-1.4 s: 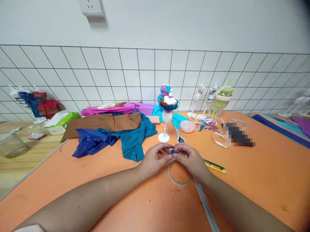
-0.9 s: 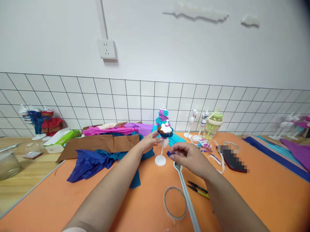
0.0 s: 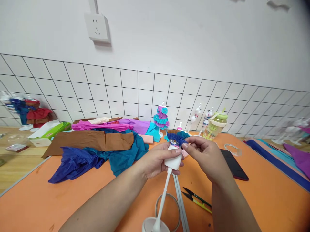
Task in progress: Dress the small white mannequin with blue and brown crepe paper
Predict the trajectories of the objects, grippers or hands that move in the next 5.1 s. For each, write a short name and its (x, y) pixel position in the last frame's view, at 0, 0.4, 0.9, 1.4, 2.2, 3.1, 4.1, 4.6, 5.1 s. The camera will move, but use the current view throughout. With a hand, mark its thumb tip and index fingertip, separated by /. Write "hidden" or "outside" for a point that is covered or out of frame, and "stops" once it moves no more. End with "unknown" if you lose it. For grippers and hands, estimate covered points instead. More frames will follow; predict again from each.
small white mannequin with blue and brown ruffles: (173, 160) (174, 161) (174, 161) (175, 162) (157, 138) (159, 140) stops
left hand: (183, 151)/(183, 153) (186, 152)/(182, 154) (186, 147)/(183, 149) (188, 152)/(182, 154) (166, 142)/(161, 133) (158, 161)/(159, 152) (155, 162)/(157, 159) (156, 162)/(157, 161) (156, 165)/(157, 161)
right hand: (183, 144)/(183, 144) (184, 144)/(183, 144) (183, 144)/(183, 144) (185, 144)/(199, 138) (179, 184)/(176, 178) (183, 182)/(180, 182) (180, 170)/(179, 169) (186, 170)/(184, 168) (185, 176)/(182, 173)

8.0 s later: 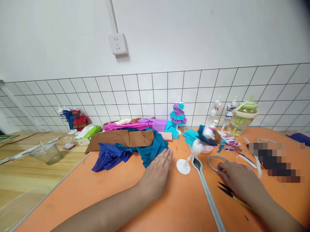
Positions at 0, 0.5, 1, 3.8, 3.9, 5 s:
small white mannequin with blue and brown ruffles: (198, 147) (189, 145) (184, 136) (179, 135) stops
large brown crepe paper sheet: (122, 139) (122, 139) (122, 139) (122, 139) (122, 139) (111, 145)
left hand: (168, 173)/(175, 154) (196, 172)/(195, 170) (178, 158)/(181, 158) (125, 152)/(134, 143) (136, 140)/(137, 124) (132, 145)/(131, 135)
right hand: (220, 169)/(221, 172) (198, 169)/(194, 163) (180, 150)/(180, 155) unknown

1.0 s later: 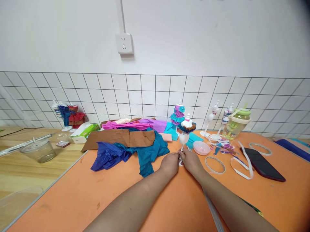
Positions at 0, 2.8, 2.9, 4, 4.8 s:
large brown crepe paper sheet: (120, 139) (120, 139) (120, 139) (111, 144) (120, 153)
left hand: (178, 159)/(180, 159) (128, 150)/(137, 143) (138, 140)/(140, 124) (133, 144)/(133, 134) (155, 170)/(159, 173)

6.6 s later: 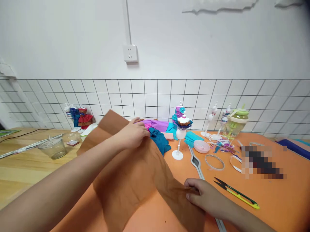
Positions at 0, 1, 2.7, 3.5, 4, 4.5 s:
large brown crepe paper sheet: (138, 174) (147, 180) (147, 161) (153, 186) (152, 170) (154, 165)
magenta crepe paper sheet: (134, 133) (134, 133) (134, 133) (134, 133) (134, 133) (127, 139)
left hand: (140, 137)/(147, 140) (152, 156)/(153, 149) (148, 145)/(140, 143) (155, 167)/(156, 156) (144, 136)/(138, 137) (137, 130)/(133, 131)
right hand: (190, 199)/(190, 199) (192, 131)/(183, 121) (182, 177)/(174, 179) (170, 229)/(155, 193) unknown

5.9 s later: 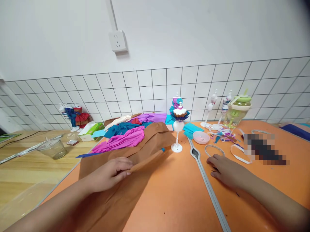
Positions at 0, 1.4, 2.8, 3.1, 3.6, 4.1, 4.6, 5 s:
large brown crepe paper sheet: (119, 180) (134, 190) (139, 188) (138, 189) (138, 194) (138, 196) (138, 197) (140, 198)
yellow and black thread snips: hidden (196, 171) (167, 167) (167, 169) (167, 168) (170, 180) (169, 179) (166, 176)
left hand: (133, 174)/(137, 176) (151, 161)/(158, 142) (151, 155)/(156, 140) (152, 155)/(159, 136) (152, 162)/(158, 153) (153, 163)/(161, 148) (154, 163)/(160, 148) (155, 165)/(161, 152)
right hand: (213, 171)/(209, 167) (186, 162)/(185, 167) (166, 164)/(168, 175) (166, 166)/(167, 177) (166, 166)/(168, 178) (163, 168)/(167, 180) (163, 167)/(168, 179) (162, 161)/(167, 176)

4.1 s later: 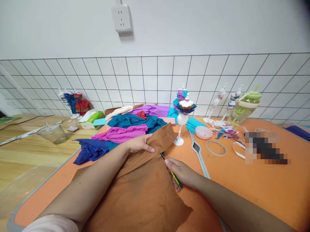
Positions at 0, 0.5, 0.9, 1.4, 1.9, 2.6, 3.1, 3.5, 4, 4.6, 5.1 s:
large brown crepe paper sheet: (138, 184) (138, 185) (140, 186) (138, 184) (137, 186) (138, 187) (138, 188) (137, 189) stops
yellow and black thread snips: (171, 171) (170, 170) (168, 167) (161, 157) (162, 157) (163, 162) (163, 161) (164, 163) stops
left hand: (155, 153)/(162, 140) (156, 154)/(162, 140) (156, 155)/(162, 144) (154, 153)/(161, 141) (152, 147)/(160, 139) (153, 153)/(159, 144) (153, 157)/(162, 145) (154, 157)/(162, 147) (154, 158)/(163, 147) (154, 153)/(158, 153) (154, 150)/(158, 153)
right hand: (164, 160)/(167, 171) (164, 159)/(168, 170) (164, 153)/(167, 167) (159, 148)/(154, 156) (159, 150)/(156, 158) (160, 152)/(159, 164) (159, 151)/(158, 162) (160, 150)/(161, 164) (160, 151)/(155, 160) (159, 152)/(158, 165) (159, 152)/(160, 165)

